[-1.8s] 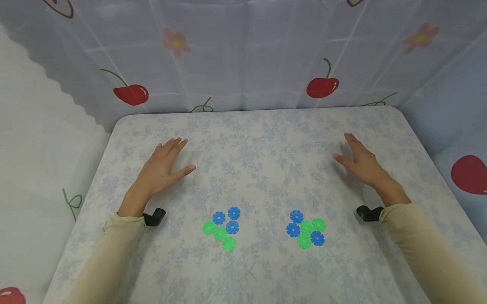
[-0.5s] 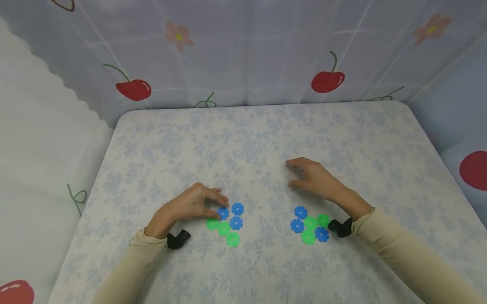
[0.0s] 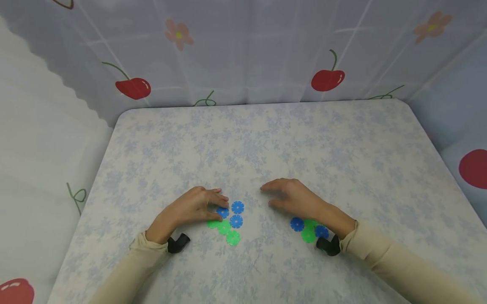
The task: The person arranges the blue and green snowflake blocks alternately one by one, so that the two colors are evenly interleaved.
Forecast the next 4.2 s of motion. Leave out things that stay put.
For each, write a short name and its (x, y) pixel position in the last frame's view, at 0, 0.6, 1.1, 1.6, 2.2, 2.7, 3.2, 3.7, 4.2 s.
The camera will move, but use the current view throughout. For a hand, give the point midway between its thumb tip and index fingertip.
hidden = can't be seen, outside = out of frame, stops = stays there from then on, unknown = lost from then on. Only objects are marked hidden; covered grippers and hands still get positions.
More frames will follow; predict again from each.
blue snowflake block: (222, 212) (223, 211) (222, 210) (223, 199) (232, 169) (237, 155) stops
green snowflake block: (233, 238) (233, 238) (233, 239) (233, 241) (234, 243) (234, 246) stops
left hand: (228, 214) (228, 214) (227, 212) (228, 201) (236, 170) (241, 156) stops
right hand: (267, 197) (242, 232) (232, 239) (232, 242) (233, 247) (232, 251) stops

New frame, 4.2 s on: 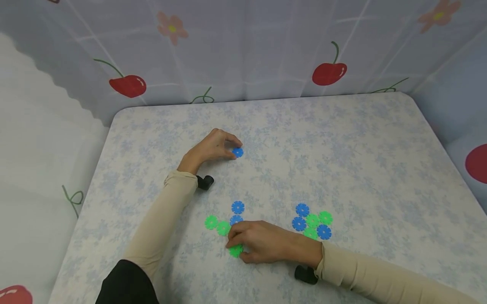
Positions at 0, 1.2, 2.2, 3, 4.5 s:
green snowflake block: (236, 250) (246, 176) (249, 154) stops
right hand: (234, 253) (245, 176) (248, 154) (246, 152) (216, 220)

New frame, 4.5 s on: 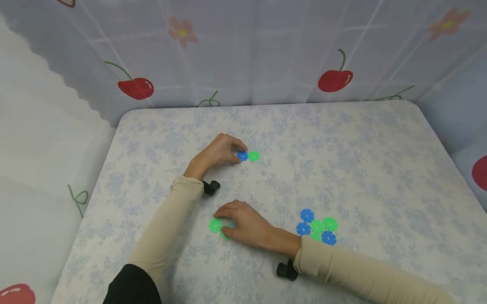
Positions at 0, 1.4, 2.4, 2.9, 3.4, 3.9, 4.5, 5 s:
green snowflake block: (215, 225) (210, 235) (232, 209) (251, 186) (262, 170) (266, 160) (266, 158) (266, 165)
left hand: (246, 157) (255, 156) stops
right hand: (220, 222) (212, 234) (234, 209) (253, 187) (264, 171) (267, 160) (267, 158) (266, 166)

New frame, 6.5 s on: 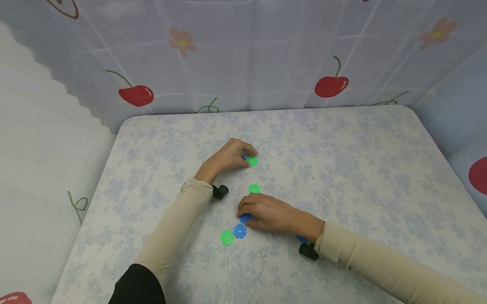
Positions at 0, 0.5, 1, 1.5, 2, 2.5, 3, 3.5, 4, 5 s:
blue snowflake block: (246, 218) (250, 220) (251, 218) (250, 221) (254, 194) (263, 170) (264, 164) stops
right hand: (244, 222) (250, 223) (251, 221) (251, 221) (254, 194) (263, 170) (264, 163) (264, 162) (264, 162) (264, 172)

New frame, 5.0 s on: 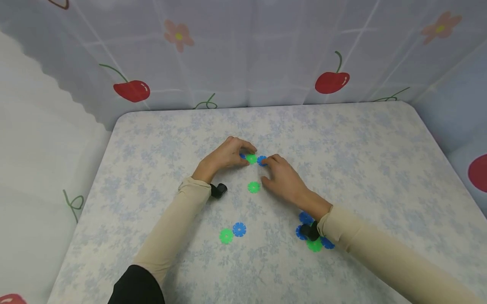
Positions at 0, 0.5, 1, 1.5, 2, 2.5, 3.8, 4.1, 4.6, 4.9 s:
green snowflake block: (254, 187) (253, 188) (253, 189) (256, 189) (258, 194) (263, 187) (276, 164) stops
left hand: (255, 159) (255, 158) (256, 158) (266, 159) stops
right hand: (263, 170) (254, 188) (254, 190) (255, 190) (258, 194) (263, 189) (275, 163) stops

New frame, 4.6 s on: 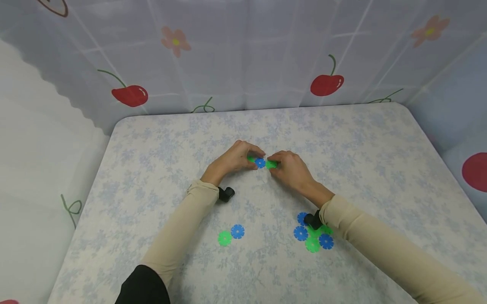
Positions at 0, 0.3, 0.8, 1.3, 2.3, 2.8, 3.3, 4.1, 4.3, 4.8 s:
blue snowflake block: (237, 231) (237, 231) (237, 231) (237, 231) (237, 231) (237, 232) (237, 235) (238, 239) (238, 238) (249, 222)
left hand: (264, 162) (264, 163) (263, 162) (264, 163) (264, 163) (272, 163) (276, 164) unknown
right hand: (271, 164) (271, 164) (271, 164) (271, 164) (242, 228) (238, 234) (237, 235) (239, 238) (240, 239) (250, 223)

